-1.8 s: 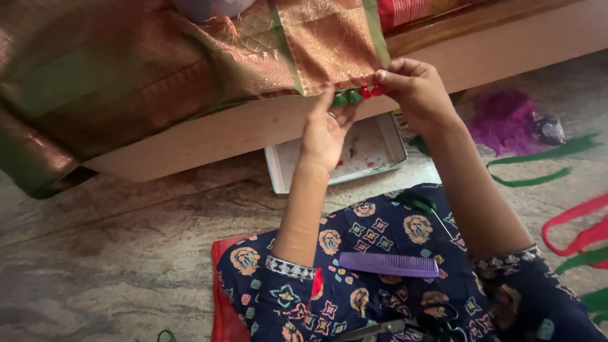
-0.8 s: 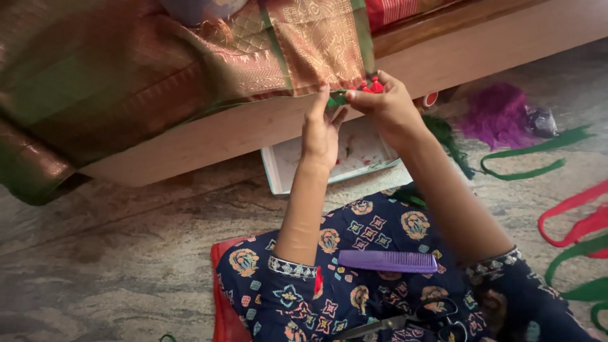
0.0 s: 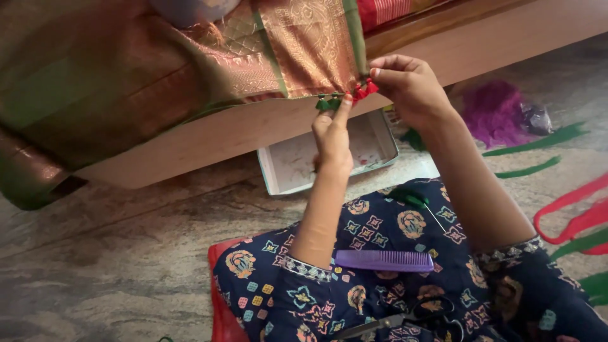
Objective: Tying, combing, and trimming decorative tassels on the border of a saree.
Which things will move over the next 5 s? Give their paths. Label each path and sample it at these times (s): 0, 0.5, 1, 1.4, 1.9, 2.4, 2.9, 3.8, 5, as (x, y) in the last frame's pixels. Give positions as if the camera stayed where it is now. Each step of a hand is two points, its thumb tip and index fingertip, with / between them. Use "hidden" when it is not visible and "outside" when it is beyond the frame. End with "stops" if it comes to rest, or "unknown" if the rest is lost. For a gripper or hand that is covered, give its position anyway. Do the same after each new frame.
large black-handled metal scissors: (391, 321) (391, 321) (391, 321) (391, 321) (399, 320) (417, 242) (423, 135) (415, 117) (413, 119)
left hand: (347, 99)/(349, 97) (286, 105)/(328, 84) (291, 97)/(321, 89) (315, 92)/(321, 98) (319, 78)/(317, 71) (316, 90)/(312, 80) (319, 102)/(320, 98) (311, 101)/(315, 98) (311, 103)/(315, 101)
right hand: (377, 71)/(374, 65) (370, 69)/(366, 59) (367, 106)/(369, 81) (377, 209)/(373, 209) (446, 330)/(433, 318) (440, 269)/(441, 256) (442, 160)/(433, 138) (443, 145)/(422, 116) (441, 146)/(440, 124)

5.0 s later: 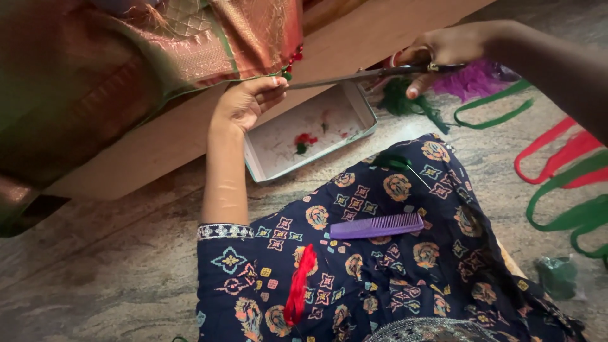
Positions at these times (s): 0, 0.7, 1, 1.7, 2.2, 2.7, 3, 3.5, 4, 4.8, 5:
large black-handled metal scissors: (366, 74) (355, 72) (358, 72) (354, 70) (353, 71) (365, 74) (364, 72) (355, 73) (360, 75) (359, 90) (369, 110)
left hand: (273, 80)/(278, 79) (275, 81)/(280, 78) (276, 81)/(281, 79) (277, 80)/(282, 77) (278, 80)/(283, 77) (278, 78)/(282, 76) (278, 79)/(284, 76) (279, 79)/(282, 74) (277, 77)/(281, 75) (279, 77)/(283, 77) (257, 56)/(251, 60)
right hand: (406, 102)/(404, 82) (396, 100)/(392, 79) (402, 99)/(403, 85) (393, 98)/(389, 78) (398, 92)/(403, 78) (408, 100)/(418, 84) (411, 97)/(415, 81) (399, 99)/(385, 84) (406, 100)/(411, 85) (408, 109)/(392, 96) (410, 127)/(416, 119)

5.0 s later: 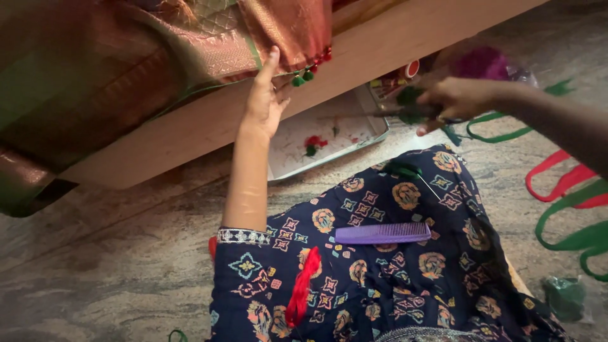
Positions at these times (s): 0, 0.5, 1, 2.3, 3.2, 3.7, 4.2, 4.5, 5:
green and gold saree with tassels: (288, 38) (288, 35) (286, 41) (278, 24) (265, 7) (266, 11) (271, 14) (275, 11) outside
large black-handled metal scissors: (385, 113) (388, 173) (398, 248) (384, 228) (384, 228) (384, 228) (384, 228) (384, 228) (388, 239)
left hand: (277, 53)/(269, 57) (289, 69)/(294, 66) (296, 68)/(305, 76) (297, 84)/(295, 82) (286, 71)/(287, 69) (289, 68)/(283, 67) (292, 72)/(283, 70) (294, 72)/(287, 74) (300, 47)/(306, 40)
right hand: (423, 133)/(429, 126) (410, 201)/(418, 195) (432, 264)/(429, 251) (296, 67)/(291, 77) (297, 70)/(295, 68) (301, 75)/(298, 71) (307, 83)/(305, 86) (357, 207)/(366, 210) (429, 261)/(409, 236)

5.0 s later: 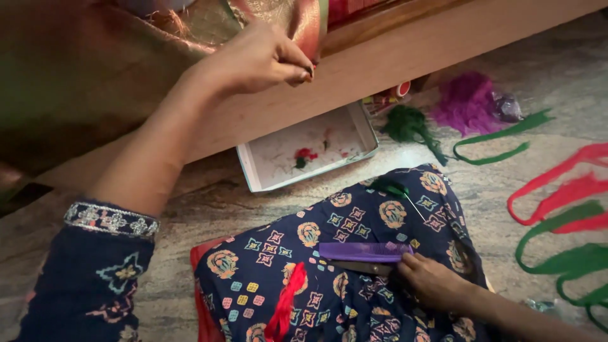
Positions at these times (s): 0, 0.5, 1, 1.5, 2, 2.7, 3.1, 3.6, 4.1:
green and gold saree with tassels: (275, 15) (283, 10) outside outside (276, 5) (281, 3) stops
large black-handled metal scissors: (378, 269) (407, 253) (371, 121) (362, 109) (364, 108) (367, 110) (366, 112) (370, 109) (368, 117)
left hand: (303, 76)/(309, 69) (304, 56)/(310, 56) (295, 45)/(302, 49) (292, 50)/(301, 53) (292, 52)/(300, 54) (292, 50)/(298, 48) (290, 50)/(298, 49) (291, 51)/(297, 50) (282, 51)/(290, 51)
right hand: (418, 290)/(400, 262) (433, 280)/(419, 266) (377, 184)/(401, 174) (362, 168)/(395, 162) (365, 166)/(397, 160) (364, 165)/(392, 163) (361, 167)/(389, 166) (368, 163)/(399, 158) (364, 173)/(396, 167)

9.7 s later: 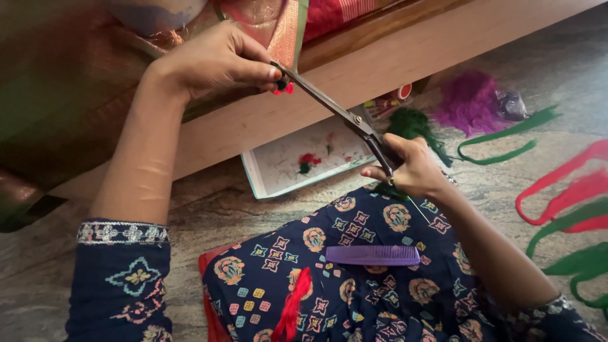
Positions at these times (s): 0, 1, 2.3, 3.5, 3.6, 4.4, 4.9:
green and gold saree with tassels: (264, 23) (262, 18) (281, 58) (276, 67) (276, 67) stops
large black-handled metal scissors: (356, 122) (359, 120) (390, 118) (373, 109) (373, 106) (376, 113) (377, 108)
left hand: (275, 77)/(281, 78) (277, 77)/(283, 78) (291, 88)/(291, 85) (291, 105)/(293, 100) (292, 105)/(293, 101) (291, 103)/(293, 103) (297, 103)/(297, 102)
right hand: (363, 172)/(394, 165) (365, 171)/(393, 165) (408, 155)/(424, 156) (416, 131)/(413, 111) (415, 133)/(412, 121) (415, 140)/(419, 125) (419, 138)/(422, 123)

